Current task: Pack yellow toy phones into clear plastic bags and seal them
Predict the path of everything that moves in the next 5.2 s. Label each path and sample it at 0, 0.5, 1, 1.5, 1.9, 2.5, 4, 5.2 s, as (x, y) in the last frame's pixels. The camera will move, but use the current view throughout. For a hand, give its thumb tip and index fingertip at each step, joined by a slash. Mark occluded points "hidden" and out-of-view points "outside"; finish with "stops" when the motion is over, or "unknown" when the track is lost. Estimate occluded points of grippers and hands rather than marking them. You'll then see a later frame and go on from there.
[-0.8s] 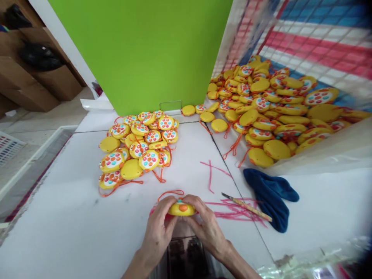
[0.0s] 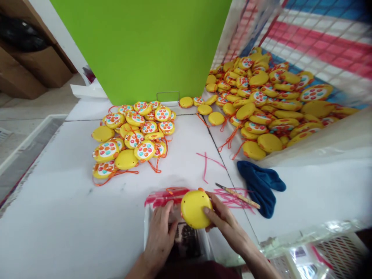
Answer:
yellow toy phone with orange cord: (196, 209) (182, 202) (185, 210) (188, 247) (183, 244) (182, 247) (184, 242) outside
clear plastic bag: hidden hidden (172, 234) (185, 241) (181, 240) (179, 243) (182, 237) outside
left hand: (173, 217)/(174, 202) (175, 220)/(181, 215) (155, 212)/(151, 200) (171, 208)/(171, 213) (163, 212)/(163, 210) (166, 216)/(169, 223) (164, 218)/(165, 222) (102, 213)/(97, 203)
right hand: (204, 207)/(201, 192) (189, 214)/(187, 192) (188, 217)/(184, 195) (186, 231)/(179, 228) (179, 227)/(182, 228) (171, 212)/(170, 217) (193, 213)/(194, 213) (153, 156)/(140, 147)

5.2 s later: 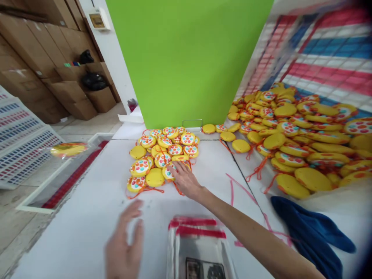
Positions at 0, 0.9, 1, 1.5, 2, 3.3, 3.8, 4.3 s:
yellow toy phone with orange cord: (170, 171) (216, 248) (218, 249) (222, 225) (221, 235) (210, 251) (212, 267) outside
clear plastic bag: (199, 254) (199, 254) (199, 254) (199, 254) (199, 254) (207, 278) outside outside
left hand: (139, 224)/(135, 213) (204, 253)/(212, 237) (206, 255)/(215, 239) (201, 250)/(202, 243) (206, 259)/(211, 251) (182, 246)/(184, 242) unknown
right hand: (179, 177)/(168, 167) (217, 259)/(213, 238) (217, 258)/(213, 240) (231, 225)/(229, 222) (233, 241)/(227, 229) (225, 262)/(213, 234) unknown

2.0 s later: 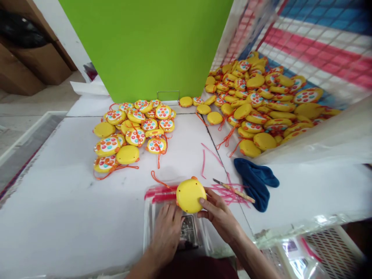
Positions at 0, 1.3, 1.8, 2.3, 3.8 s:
yellow toy phone with orange cord: (191, 195) (179, 209) (183, 221) (187, 233) (183, 231)
clear plastic bag: (177, 226) (175, 231) (180, 230) (186, 229) (180, 226)
left hand: (179, 215)/(184, 208) (155, 211)/(158, 207) unknown
right hand: (200, 198)/(197, 189) (192, 214)/(184, 196) unknown

